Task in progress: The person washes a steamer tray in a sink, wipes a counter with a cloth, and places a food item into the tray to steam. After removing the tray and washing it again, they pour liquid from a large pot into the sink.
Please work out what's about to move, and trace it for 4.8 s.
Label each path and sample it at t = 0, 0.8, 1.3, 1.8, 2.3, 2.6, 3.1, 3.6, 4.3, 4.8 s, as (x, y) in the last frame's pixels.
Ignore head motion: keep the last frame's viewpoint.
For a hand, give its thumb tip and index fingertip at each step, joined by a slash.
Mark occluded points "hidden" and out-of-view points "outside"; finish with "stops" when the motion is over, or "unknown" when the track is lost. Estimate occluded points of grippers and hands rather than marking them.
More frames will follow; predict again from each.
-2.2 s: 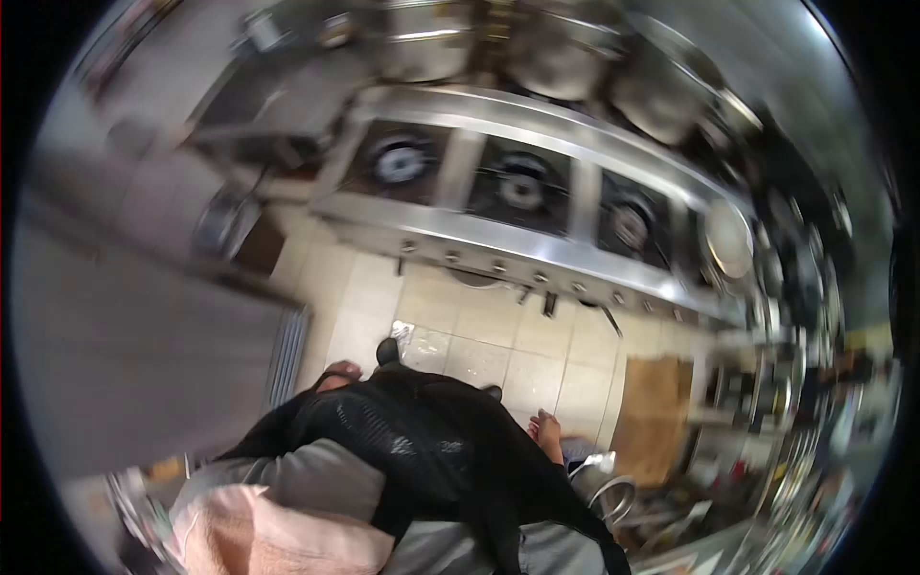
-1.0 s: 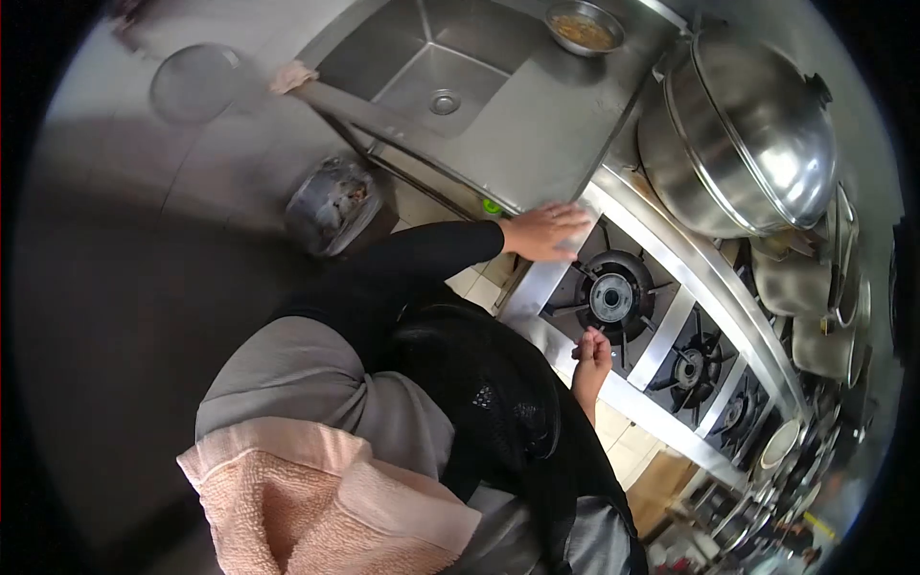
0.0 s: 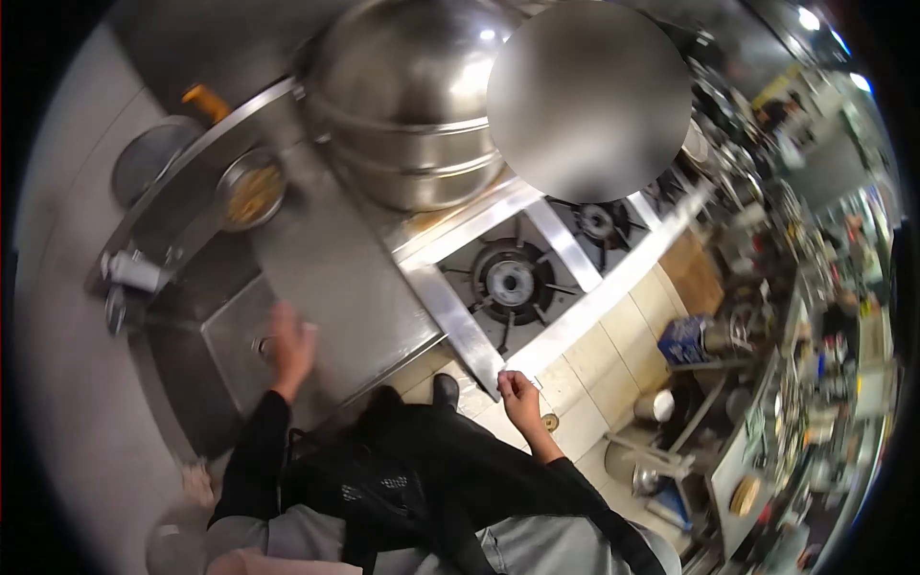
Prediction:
small steel bowl of yellow food: (252, 191) (252, 191) (252, 191) (252, 191) (252, 191) (252, 191) (252, 191) (252, 191) (252, 191) (256, 265)
left hand: (302, 328)/(284, 306) (324, 356)/(309, 315) (388, 365)/(375, 308) (387, 363)/(371, 307) (385, 365)/(377, 334) (245, 366)/(228, 363) (174, 252)/(184, 250) (168, 290)/(179, 274) (188, 255)/(194, 256) (229, 294)/(250, 296)
right hand: (500, 375)/(500, 376) (590, 350)/(588, 350) (590, 304)/(582, 309) (593, 301)/(585, 304) (567, 359)/(562, 363) (567, 337)/(565, 338) (259, 327)/(260, 330) (199, 259)/(186, 264) (266, 212)/(265, 215) (280, 268)/(279, 274)

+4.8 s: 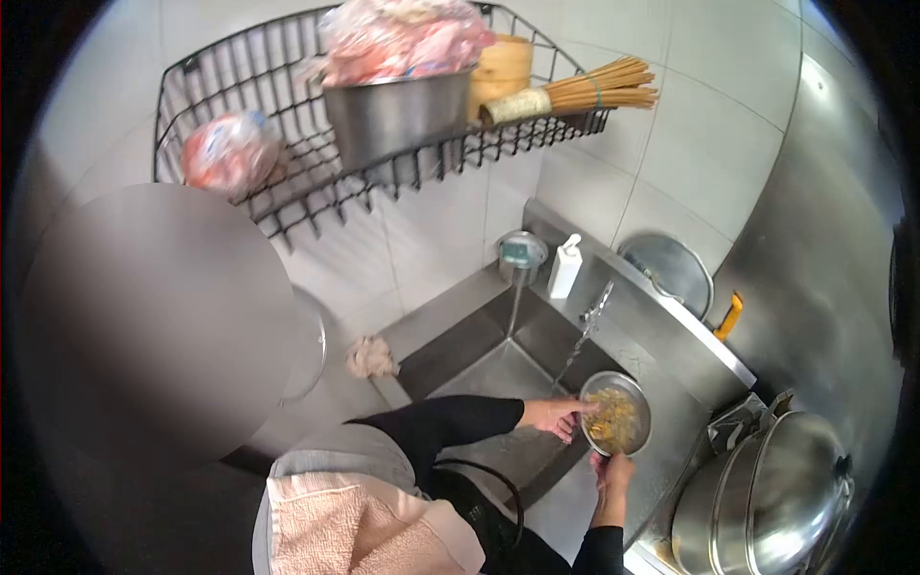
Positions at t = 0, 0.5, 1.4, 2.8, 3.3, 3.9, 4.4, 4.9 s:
small steel bowl of yellow food: (614, 414) (580, 427) (648, 400) (435, 11) (455, 14) hidden hidden hidden
steel pot with bagged meat: (398, 93) (407, 89) (429, 79) (343, 94) (321, 103) hidden hidden hidden
left hand: (594, 402)/(582, 412) (539, 443)/(548, 437) (363, 137)/(366, 74) (286, 92)/(273, 74) (257, 119)/(252, 79) (286, 149)/(286, 110) (555, 397)/(574, 371) (590, 275)/(593, 261)
right hand: (617, 440)/(609, 438) (572, 481)/(629, 451) (665, 461)/(695, 451) outside outside (610, 392)/(610, 375) (582, 549)/(586, 548) outside

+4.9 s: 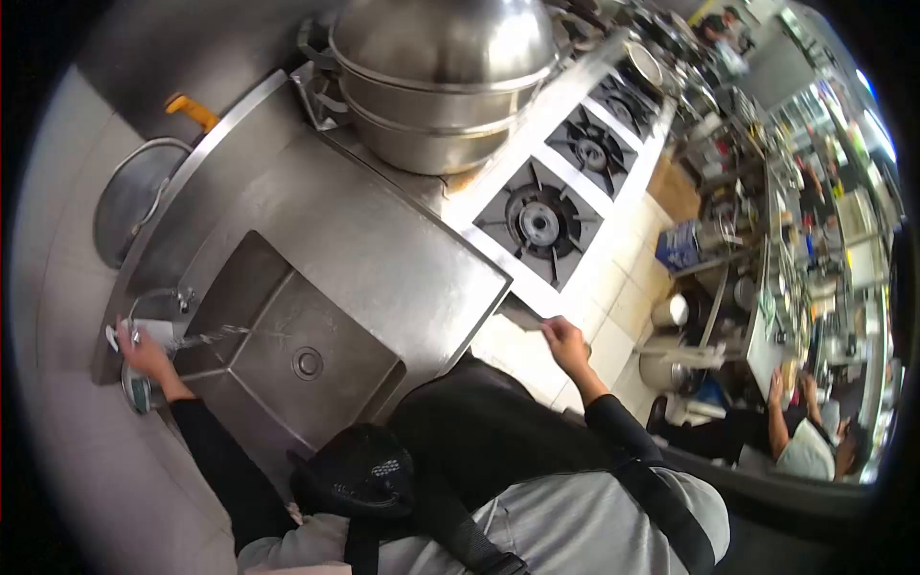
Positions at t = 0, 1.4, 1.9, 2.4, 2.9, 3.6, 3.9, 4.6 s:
food item in a clear plastic bag: hidden hidden hidden hidden hidden (754, 290) (728, 320) (754, 250)
green cloth: hidden (768, 310) (768, 310) (768, 310) (770, 313) (764, 366) stops
left hand: (134, 318)/(122, 313) (365, 347)/(336, 342) (395, 295)/(367, 281) (663, 249)/(672, 221) (712, 269)/(718, 253) (693, 246)/(693, 243) (692, 253)/(693, 250) (756, 246)/(753, 246)
right hand: (544, 324)/(548, 324) (585, 360)/(592, 353) (629, 348)/(633, 347) (677, 381)/(672, 384) (779, 302)/(785, 306) (766, 318)/(766, 318) (721, 318)/(729, 323) (756, 262)/(754, 260)

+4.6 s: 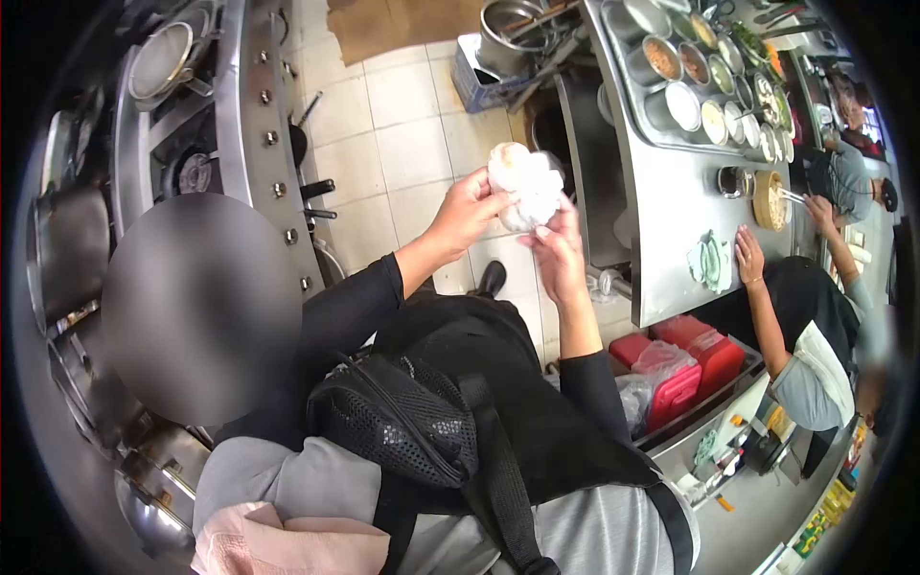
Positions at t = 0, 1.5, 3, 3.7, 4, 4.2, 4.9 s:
food item in a clear plastic bag: (525, 185) (542, 249) (518, 263) (514, 268) (526, 267) (529, 258) (576, 240)
left hand: (518, 189)/(517, 168) (550, 259)/(546, 246) (524, 273)/(519, 268) (517, 244)/(521, 216) (542, 320)/(541, 251) (533, 312)/(529, 243) (566, 295)/(557, 211)
right hand: (548, 218)/(549, 191) (568, 253)/(560, 248) (544, 264)/(530, 272) (553, 264)/(541, 271) (576, 254)/(561, 253) (589, 253)/(574, 232) (622, 289)/(620, 251)

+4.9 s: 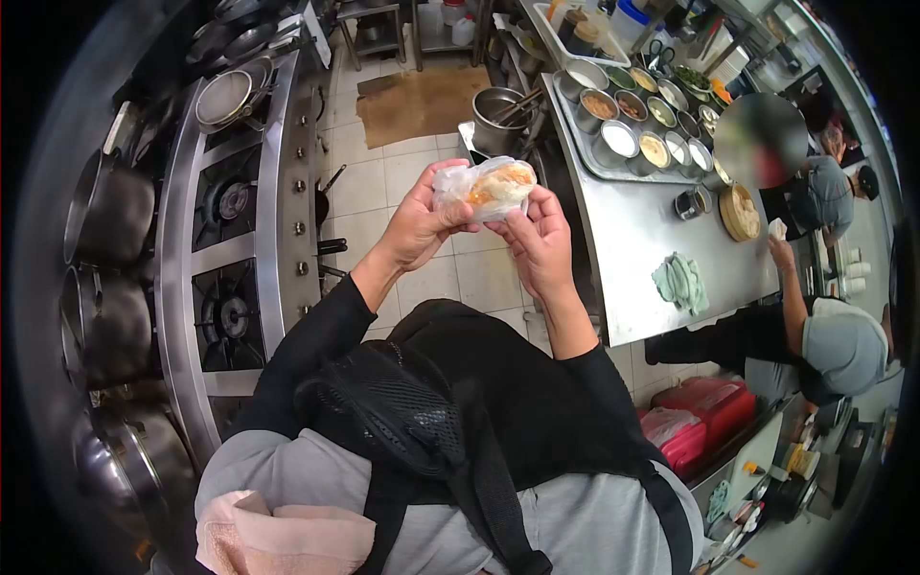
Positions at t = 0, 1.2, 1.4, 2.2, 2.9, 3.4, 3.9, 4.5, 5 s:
food item in a clear plastic bag: (489, 188) (508, 200) (500, 198) (480, 208) (486, 202) (505, 202) (482, 192) (487, 201) (482, 208)
left hand: (468, 202)/(466, 160) (480, 219)/(479, 200) (476, 208)/(474, 191) (447, 171)/(456, 171) (484, 206)/(481, 190) (467, 198)/(470, 175) (473, 209)/(463, 198) (480, 215)/(477, 186) (482, 216)/(480, 186)
right hand: (517, 202)/(514, 180) (509, 202)/(521, 184) (521, 199)/(531, 183) (513, 204)/(487, 219) (506, 207)/(513, 201) (534, 199)/(512, 181) (501, 207)/(515, 203) (499, 225)/(511, 213) (499, 224)/(499, 207)

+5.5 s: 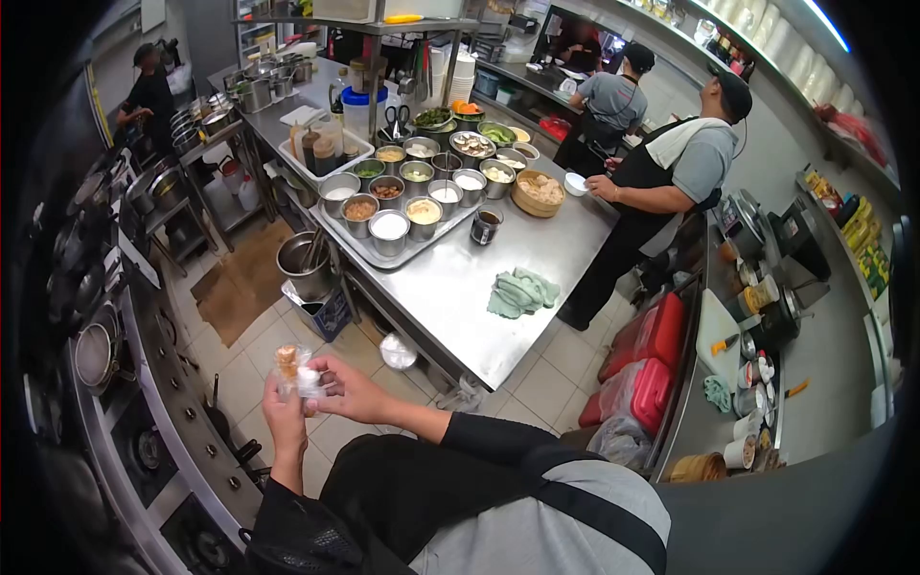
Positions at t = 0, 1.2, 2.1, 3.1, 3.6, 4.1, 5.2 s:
food item in a clear plastic bag: (295, 374) (322, 402) outside hidden hidden hidden hidden
left hand: (300, 380)/(291, 360) (297, 391)/(318, 379) outside unknown
right hand: (314, 391)/(309, 359) (340, 395)/(326, 379) outside/(235, 565) unknown

